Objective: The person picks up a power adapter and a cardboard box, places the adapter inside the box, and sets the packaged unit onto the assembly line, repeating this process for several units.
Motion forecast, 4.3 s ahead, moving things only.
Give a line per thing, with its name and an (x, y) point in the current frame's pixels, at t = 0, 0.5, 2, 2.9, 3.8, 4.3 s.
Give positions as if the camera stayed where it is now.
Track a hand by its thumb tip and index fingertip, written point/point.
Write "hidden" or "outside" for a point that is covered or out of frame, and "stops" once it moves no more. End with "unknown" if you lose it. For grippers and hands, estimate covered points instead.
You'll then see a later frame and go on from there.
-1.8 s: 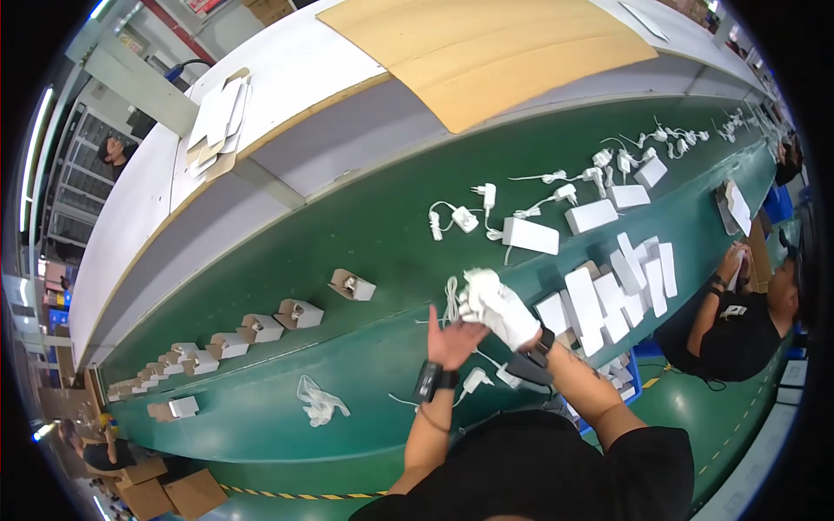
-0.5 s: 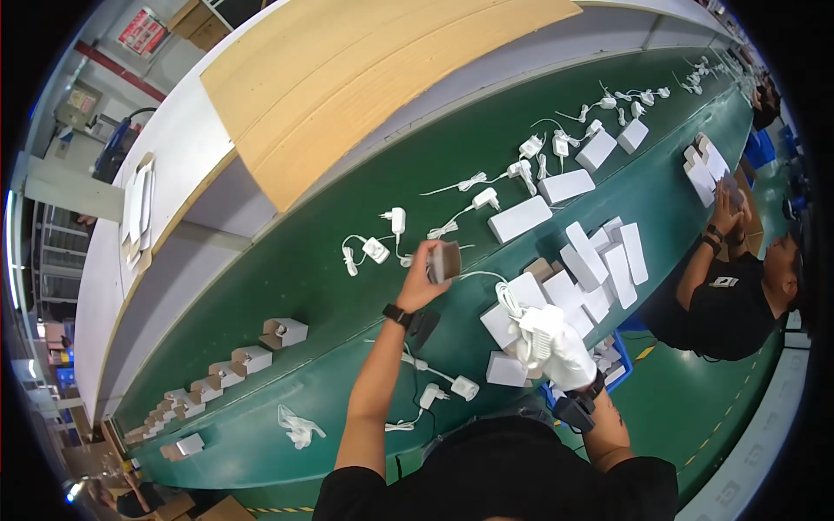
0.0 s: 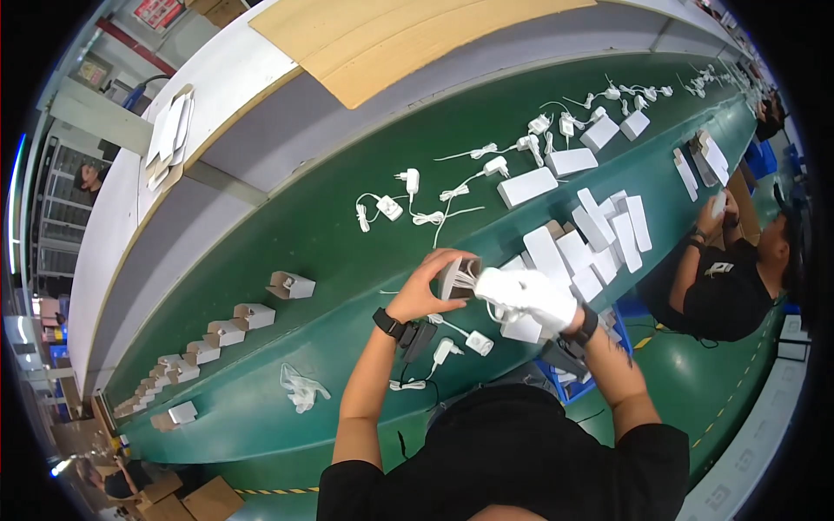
white power adapter with cord: (498, 287) (454, 282) (314, 269) stops
small white cardboard box: (457, 279) (448, 283) (322, 271) stops
white power adapter with cord: (388, 207) (388, 207) (527, 227) (605, 218) (487, 247) (493, 270)
small white cardboard box: (526, 188) (526, 188) (526, 188) (516, 205) (465, 263) (473, 269)
left hand: (464, 305)/(468, 257) (466, 308)/(450, 261) (430, 236)/(473, 225) (523, 229)/(511, 191) (476, 285)/(464, 241) (485, 294)/(477, 245)
right hand: (499, 295)/(484, 292) (461, 288)/(462, 282) (512, 243)/(507, 235) (612, 222)/(598, 205) (494, 246)/(483, 246) (509, 266)/(501, 259)

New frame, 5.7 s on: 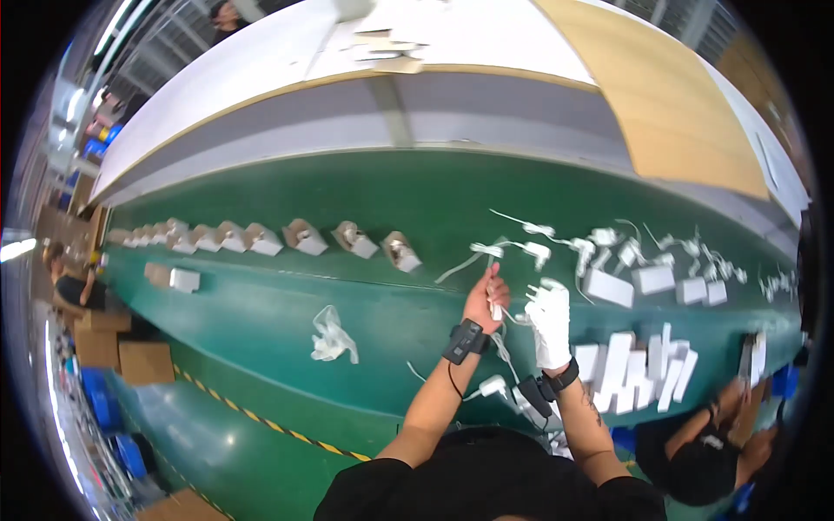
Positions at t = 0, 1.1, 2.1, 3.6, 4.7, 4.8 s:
white power adapter with cord: (537, 302) (685, 358) (550, 319) (505, 270) hidden hidden
small white cardboard box: (609, 288) (592, 292) (521, 322) (439, 254) stops
white power adapter with cord: (537, 251) (537, 251) (537, 251) (596, 395) (616, 442) (615, 442)
small white cardboard box: (536, 397) (536, 397) (536, 397) (536, 397) (562, 360) (557, 356)
left hand: (473, 271)/(497, 264) (600, 308)/(607, 275) (528, 345)/(527, 308) (613, 352)/(620, 340) (554, 360)/(575, 349) (546, 356)/(566, 344)
right hand: (530, 302)/(538, 280) (693, 364)/(668, 346) (550, 322)/(546, 316) (603, 402)/(608, 380) (627, 447)/(604, 427) (625, 446)/(602, 427)

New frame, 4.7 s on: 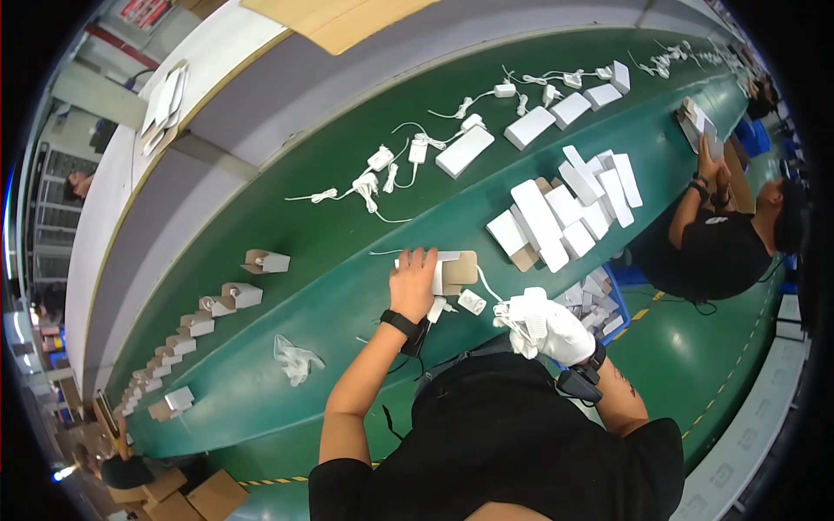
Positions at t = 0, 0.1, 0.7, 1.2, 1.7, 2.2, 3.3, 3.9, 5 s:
white power adapter with cord: (525, 319) (519, 320) (466, 274) (464, 283) (409, 267) (294, 250) (283, 218) hidden hidden
small white cardboard box: (443, 272) (437, 272) (443, 275) (459, 280) (417, 260) (299, 251) (291, 234) stops
white power adapter with cord: (380, 158) (380, 158) (380, 158) (380, 158) (380, 158) (380, 158) (475, 174) (544, 132) (332, 209)
small white cardboard box: (464, 151) (464, 151) (464, 151) (464, 151) (464, 151) (464, 151) (464, 151) (467, 141) (338, 222)
small white cardboard box: (533, 208) (533, 208) (533, 208) (533, 208) (539, 214) (487, 228) hidden (581, 118) (581, 118)
small white cardboard box: (508, 234) (508, 234) (508, 234) (508, 234) (514, 234) (482, 259) (547, 236) stops
left hand: (425, 278)/(434, 252) (418, 280)/(427, 254) (445, 289)/(442, 260) (460, 292)/(450, 256) (425, 271)/(402, 246) (318, 248)/(284, 252) (427, 160)/(451, 148) (479, 141)/(465, 126) (361, 220)/(325, 218)
right hand: (554, 314)/(507, 310) (548, 314)/(502, 311) (475, 280)/(468, 273) (476, 286)/(466, 273) (504, 227)/(503, 218) (489, 224)/(496, 207) (478, 176)/(470, 176) (552, 134)/(527, 133) (362, 179)/(350, 178)

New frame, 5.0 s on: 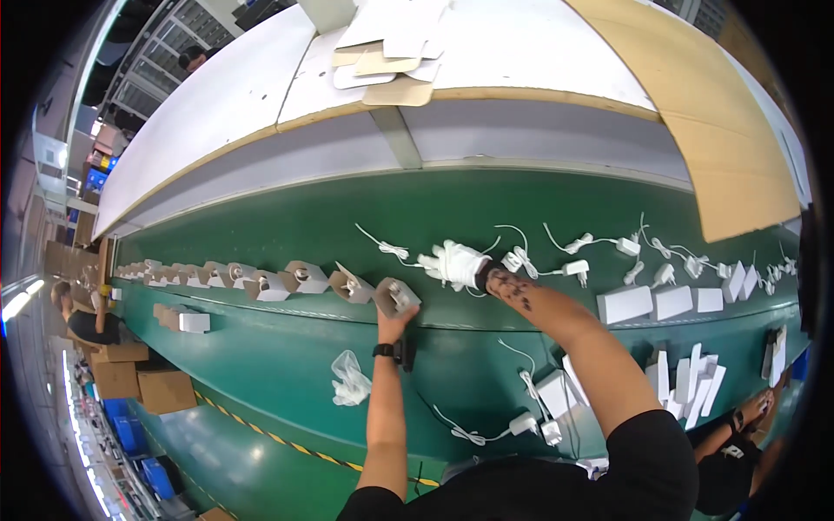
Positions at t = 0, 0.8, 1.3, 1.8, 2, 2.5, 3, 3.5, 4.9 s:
white power adapter with cord: (439, 266) (590, 356) (658, 353) (648, 337) (628, 329) (521, 307) (451, 297) hidden hidden
small white cardboard box: (624, 305) (624, 305) (624, 305) (599, 325) (592, 328) (507, 310) (457, 303) stops
white power adapter with cord: (512, 262) (512, 262) (512, 262) (512, 262) (512, 262) (512, 262) (513, 278) (596, 293) (677, 351)
left hand: (416, 310)/(387, 285) (536, 309)/(559, 303) (622, 317)/(617, 287) (618, 357)/(626, 311) (606, 359)/(609, 314) (530, 326)/(512, 291) (471, 321)/(421, 293) (438, 301)/(423, 289) (643, 331)/(656, 330)
right hand: (439, 273)/(429, 266) (588, 381)/(585, 370) (654, 367)/(653, 343) (656, 351)/(643, 335) (635, 340)/(632, 331) (541, 310)/(532, 309) (526, 278)/(515, 266) (598, 301)/(604, 273) (703, 332)/(700, 320)

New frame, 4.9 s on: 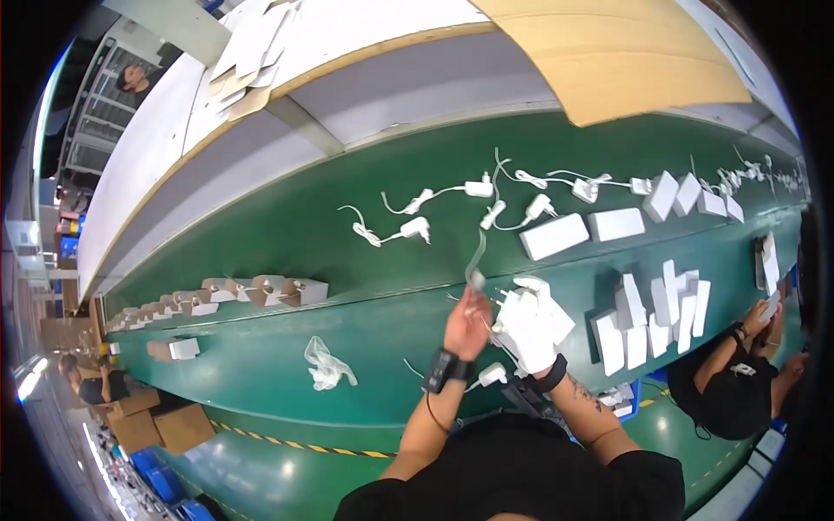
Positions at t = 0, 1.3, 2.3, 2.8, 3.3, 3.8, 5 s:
white power adapter with cord: (511, 313) (541, 265) (603, 267) (515, 270) (422, 249) (422, 249) hidden
small white cardboard box: (554, 237) (554, 237) (565, 269) (509, 273) (414, 265) stops
white power adapter with cord: (416, 229) (421, 230) (562, 320) stops
white power adapter with cord: (478, 189) (478, 189) (478, 189) (478, 189) (484, 202) (600, 287) (623, 279)
small white cardboard box: (615, 224) (615, 224) (615, 224) (615, 224) (615, 224) (615, 224) (601, 275)
left hand: (465, 293)/(496, 288) (438, 244)/(427, 214) (560, 298)/(560, 251) (512, 292)/(499, 252) (474, 277)/(453, 260) (558, 247)/(582, 252) (585, 298)/(598, 252)
right hand: (509, 303)/(514, 286) (522, 280)/(530, 245) (611, 288)/(597, 274) (522, 274)/(515, 264) (490, 202)/(492, 188) (610, 294)/(605, 263) (612, 291)/(609, 275)

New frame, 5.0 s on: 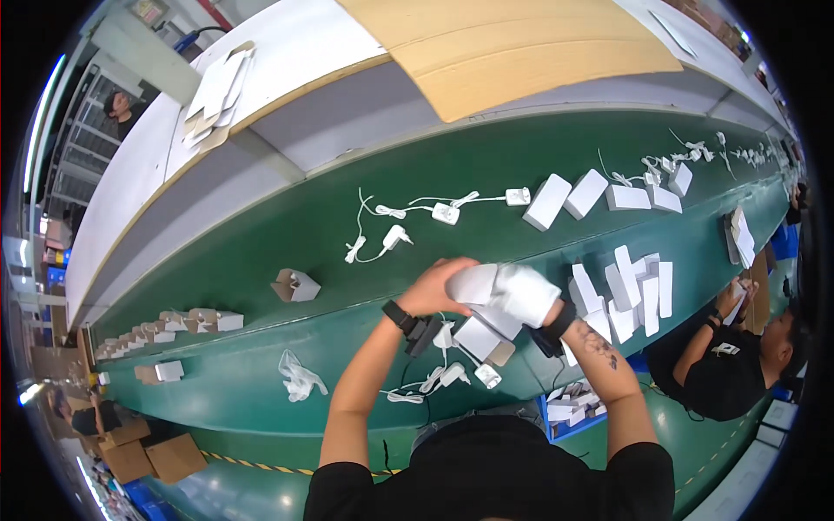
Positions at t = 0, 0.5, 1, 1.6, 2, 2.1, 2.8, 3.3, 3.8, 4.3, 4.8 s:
white power adapter with cord: (496, 285) (339, 275) (312, 276) (312, 276) hidden hidden hidden hidden hidden hidden hidden
small white cardboard box: (472, 284) (338, 279) (315, 285) stops
white power adapter with cord: (395, 237) (382, 237) (401, 260) (463, 299) (523, 307) (556, 303) (598, 322) (606, 308) (536, 326) (493, 303) (427, 273)
small white cardboard box: (499, 319) (499, 319) (499, 319) (499, 319) (499, 319) (499, 319) (515, 286) (506, 264) (503, 320) (479, 311) (422, 275)
left hand: (465, 312)/(474, 262) (364, 285)/(338, 265) (337, 303)/(298, 299) (414, 271)/(441, 260) (502, 286)/(506, 266) (514, 302)/(517, 273) (505, 303)/(534, 281) (509, 273)/(482, 238) (490, 342)/(496, 287) (489, 330)/(479, 283) (445, 290)/(423, 260)
right hand: (491, 300)/(489, 284) (392, 247)/(385, 239) (413, 267)/(403, 262) (457, 319)/(452, 292) (507, 320)/(513, 293) (537, 318)/(542, 294) (605, 327)/(591, 309) (597, 317)/(599, 293) (539, 329)/(529, 299) (495, 308)/(495, 300) (435, 275)/(437, 270)

